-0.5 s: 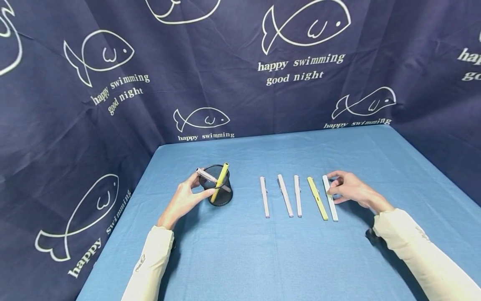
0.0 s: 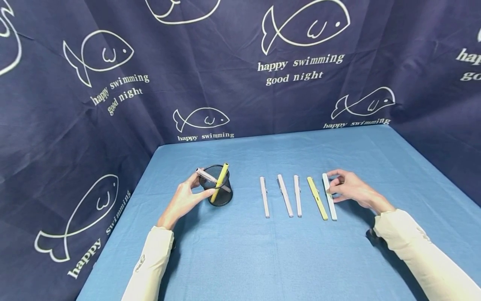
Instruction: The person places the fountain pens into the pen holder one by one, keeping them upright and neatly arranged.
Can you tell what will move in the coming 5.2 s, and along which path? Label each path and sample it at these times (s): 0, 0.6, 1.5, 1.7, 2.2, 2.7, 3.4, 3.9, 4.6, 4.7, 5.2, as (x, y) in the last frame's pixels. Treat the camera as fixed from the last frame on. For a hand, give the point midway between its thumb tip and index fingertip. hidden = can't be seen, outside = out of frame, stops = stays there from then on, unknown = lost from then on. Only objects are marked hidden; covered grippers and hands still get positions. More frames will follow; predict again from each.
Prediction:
pale blue fountain pen: (330, 196) (328, 189) (319, 180) (318, 178) (312, 174) (304, 172) (294, 169) (289, 170) (279, 169) (276, 169) (270, 170)
right hand: (332, 183) (332, 175) (326, 166) (324, 165) (318, 161) (311, 158) (301, 156) (295, 156) (285, 155) (283, 154) (276, 155)

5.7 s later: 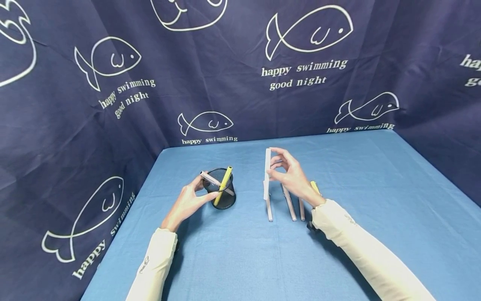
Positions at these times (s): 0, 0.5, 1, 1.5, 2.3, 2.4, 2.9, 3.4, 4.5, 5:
pale blue fountain pen: (267, 174) (261, 174) (252, 174) (247, 174) (240, 172) (238, 171) (234, 168) (231, 167) (228, 162) (226, 164)
right hand: (273, 160) (266, 160) (258, 161) (252, 160) (245, 158) (244, 157) (240, 155) (237, 153) (235, 149) (233, 151)

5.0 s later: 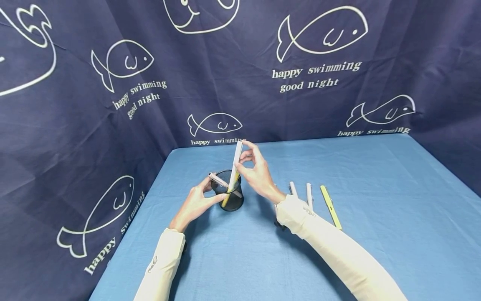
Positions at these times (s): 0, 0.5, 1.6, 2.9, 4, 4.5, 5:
pale blue fountain pen: (235, 166) (234, 190) stops
right hand: (242, 153) (242, 154) (267, 156) (288, 161) (307, 161) (315, 163) (320, 165)

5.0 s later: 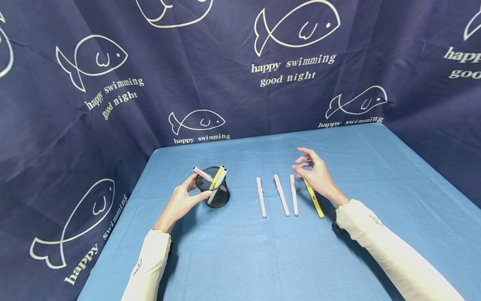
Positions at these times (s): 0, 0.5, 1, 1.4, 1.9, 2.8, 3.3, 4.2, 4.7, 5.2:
right hand: (300, 157) (306, 159) (310, 162) (314, 164) (316, 168) (318, 175) (319, 178) (314, 182) stops

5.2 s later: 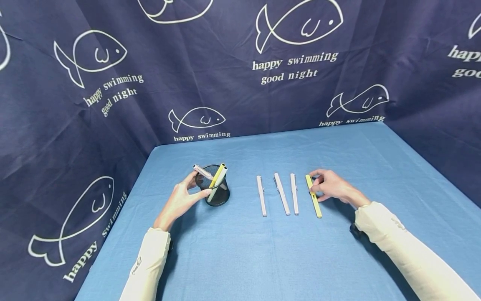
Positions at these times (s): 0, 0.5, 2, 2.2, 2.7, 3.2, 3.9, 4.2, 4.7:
yellow fountain pen: (313, 196) (314, 197) (315, 196) (315, 195) (312, 190) (308, 185) (300, 174) (294, 174) (287, 174)
right hand: (314, 183) (315, 183) (314, 185) (315, 184) (313, 177) (310, 170) (305, 160) (299, 160) (292, 159)

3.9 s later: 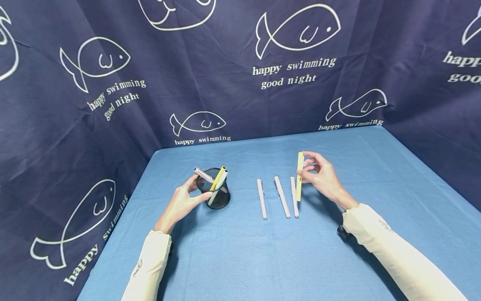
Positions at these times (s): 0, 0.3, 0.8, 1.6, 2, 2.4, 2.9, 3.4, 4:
yellow fountain pen: (300, 176) (294, 176) (287, 176) (277, 174) (271, 174) (266, 173) (261, 174) (258, 174) (252, 173)
right hand: (304, 162) (299, 162) (292, 162) (281, 160) (277, 159) (272, 159) (267, 159) (262, 160) (256, 159)

